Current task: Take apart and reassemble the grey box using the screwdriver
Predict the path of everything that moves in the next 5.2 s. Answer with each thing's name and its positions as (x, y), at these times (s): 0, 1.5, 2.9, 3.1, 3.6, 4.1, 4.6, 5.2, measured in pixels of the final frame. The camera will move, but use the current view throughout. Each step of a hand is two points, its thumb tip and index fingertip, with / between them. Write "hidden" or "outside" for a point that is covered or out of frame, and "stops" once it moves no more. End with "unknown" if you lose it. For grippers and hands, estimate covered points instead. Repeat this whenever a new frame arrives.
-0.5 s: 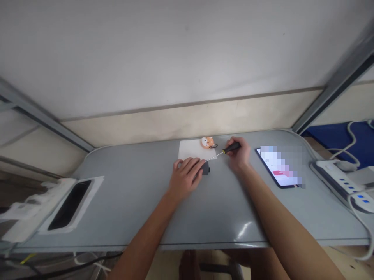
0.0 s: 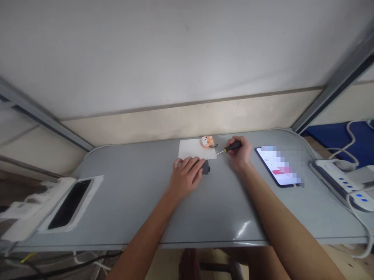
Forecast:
black and yellow screwdriver: (231, 147) (221, 147) (219, 148) (219, 147) (229, 143) (229, 144) (222, 163) (208, 173)
small black screw: hidden hidden hidden hidden hidden (209, 180) (209, 180) (195, 184)
left hand: (199, 169)/(206, 161) (180, 162)/(184, 163) (185, 168)/(187, 163) (187, 170)/(187, 162) (186, 164)/(186, 160) (187, 164)/(190, 164) (191, 167)/(193, 164) (191, 168)/(193, 167)
right hand: (235, 137)/(234, 141) (228, 137)/(225, 143) (226, 139)/(222, 144) (226, 139)/(223, 144) (236, 134)/(232, 139) (237, 134)/(232, 140) (220, 150)/(223, 161) (204, 163)/(208, 175)

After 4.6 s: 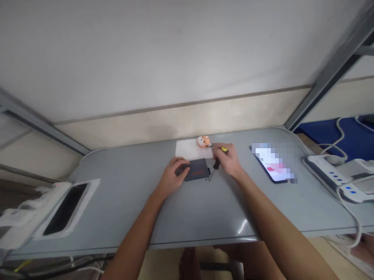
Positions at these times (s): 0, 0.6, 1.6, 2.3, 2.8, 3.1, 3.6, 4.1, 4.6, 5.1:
black and yellow screwdriver: (217, 162) (204, 172) (218, 158) (219, 152) (221, 151) (217, 152) (217, 152) (205, 155) stops
small black screw: (206, 180) (192, 184) hidden hidden hidden hidden (201, 161) (186, 161) (186, 159) (186, 156)
left hand: (188, 168)/(190, 165) (188, 168)/(190, 167) (198, 179)/(198, 172) (187, 166)/(188, 169) (183, 152)/(183, 154) (182, 156)/(183, 155) (183, 158)/(185, 159) (187, 164)/(188, 162) (185, 160)/(186, 160) (182, 159)/(183, 159)
right hand: (216, 150)/(219, 160) (200, 162)/(204, 174) (220, 146)/(218, 156) (224, 140)/(219, 148) (226, 140)/(222, 147) (221, 143)/(218, 151) (222, 142)/(218, 151) (208, 145)/(205, 153) stops

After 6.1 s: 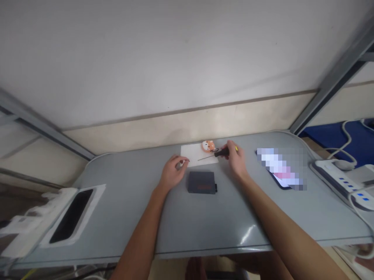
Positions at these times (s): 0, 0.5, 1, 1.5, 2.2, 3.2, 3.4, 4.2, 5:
black and yellow screwdriver: (221, 153) (227, 155) (220, 162) (227, 159) (222, 175) (228, 174) (228, 175) (223, 169) (221, 166)
grey box: (202, 182) (199, 180) (194, 184) (196, 185) (201, 183) (202, 182) (202, 183) (197, 183) (203, 182)
grey box lid: hidden hidden hidden hidden hidden (206, 180) (206, 181) (220, 179) (223, 180)
left hand: (188, 163)/(190, 163) (196, 178)/(198, 170) (193, 167)/(199, 170) (198, 178)/(202, 173) (200, 175)/(203, 172) (205, 196)/(206, 174) (205, 196)/(206, 173) (202, 193)/(201, 172) (205, 188)/(206, 178)
right hand: (228, 141)/(222, 150) (234, 143)/(228, 152) (222, 149)/(220, 158) (231, 147)/(227, 156) (218, 160)/(224, 173) (223, 163)/(232, 178) (224, 165)/(224, 180) (220, 156)/(223, 170) (217, 155)/(219, 165)

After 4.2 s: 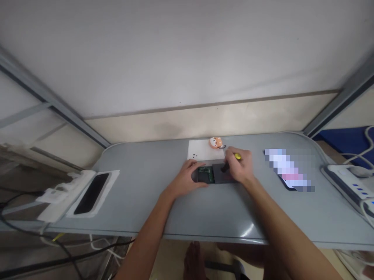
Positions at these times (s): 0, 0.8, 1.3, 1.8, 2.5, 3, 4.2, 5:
black and yellow screwdriver: (228, 163) (227, 161) (221, 151) stops
left hand: (206, 186)/(207, 165) (209, 181)/(211, 172) (210, 180)/(212, 174) stops
right hand: (227, 151)/(228, 164) (224, 150)/(225, 159) (227, 142)/(218, 142) (230, 139)/(224, 146) (231, 139)/(223, 146) (231, 138)/(224, 145) (231, 139)/(229, 146) (232, 138)/(224, 145)

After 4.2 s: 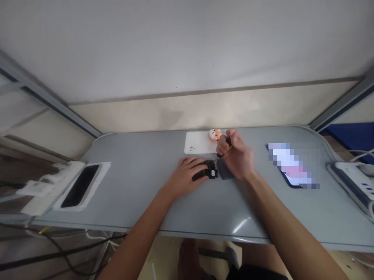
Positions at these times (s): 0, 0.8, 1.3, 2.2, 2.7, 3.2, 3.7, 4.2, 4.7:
right hand: (233, 131)/(230, 139) (234, 130)/(225, 138) (236, 128)/(226, 136) (231, 132)/(222, 134) (237, 129)/(224, 134) (236, 129)/(223, 136) stops

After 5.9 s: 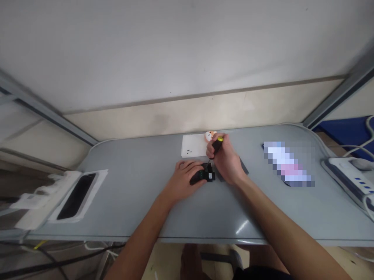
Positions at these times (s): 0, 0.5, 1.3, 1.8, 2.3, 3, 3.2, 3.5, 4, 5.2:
black and yellow screwdriver: (217, 145) (226, 141) (234, 140) (215, 148) (211, 151) (194, 147) (194, 146) (196, 144) (199, 142) (199, 145)
left hand: (205, 180)/(205, 171) (199, 171)/(200, 173) (204, 151)/(205, 150) (193, 170)/(194, 165) (195, 175)/(195, 166) stops
right hand: (228, 132)/(217, 142) (239, 127)/(228, 137) (244, 127)/(240, 134) (225, 136)/(222, 144) (221, 139)/(217, 146) (193, 132)/(194, 139) (194, 129)/(192, 138) (201, 128)/(196, 134) (204, 126)/(200, 135) (200, 130)/(201, 138)

